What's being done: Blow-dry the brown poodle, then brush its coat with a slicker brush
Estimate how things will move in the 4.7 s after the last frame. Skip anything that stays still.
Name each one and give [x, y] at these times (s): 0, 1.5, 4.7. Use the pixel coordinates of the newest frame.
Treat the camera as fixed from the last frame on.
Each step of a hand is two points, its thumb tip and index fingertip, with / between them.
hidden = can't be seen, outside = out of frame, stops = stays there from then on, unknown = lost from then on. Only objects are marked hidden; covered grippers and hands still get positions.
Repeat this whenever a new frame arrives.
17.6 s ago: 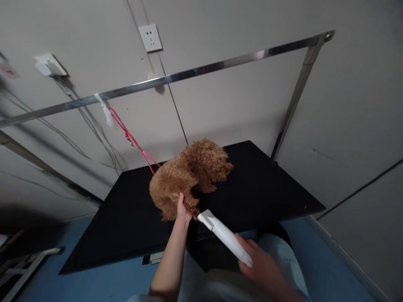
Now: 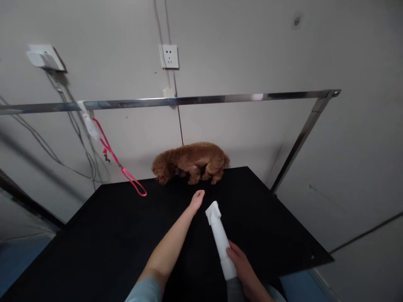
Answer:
white blow-dryer nozzle with grey hose: [220, 240] [253, 203] [228, 236]
brown poodle: [192, 161] [247, 169] hidden
left hand: [208, 191]/[209, 194] [230, 200]/[226, 205] unknown
right hand: [225, 244]/[222, 237] [263, 212]/[273, 207] [226, 260]/[218, 255]

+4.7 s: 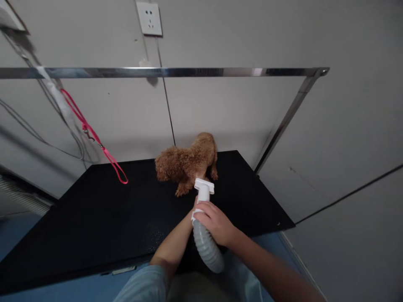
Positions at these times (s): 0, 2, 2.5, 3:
white blow-dryer nozzle with grey hose: [203, 204] [193, 235] [195, 232] [196, 227]
right hand: [198, 221]/[192, 218] [185, 272]/[184, 272] [187, 263]/[186, 262] [188, 264]/[186, 263]

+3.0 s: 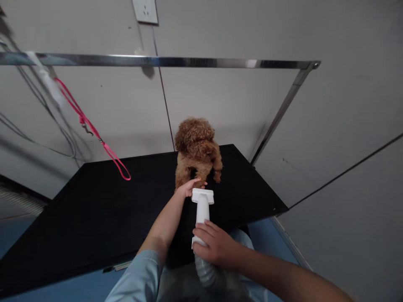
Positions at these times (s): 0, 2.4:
white blow-dryer nozzle with grey hose: [202, 216] [208, 228]

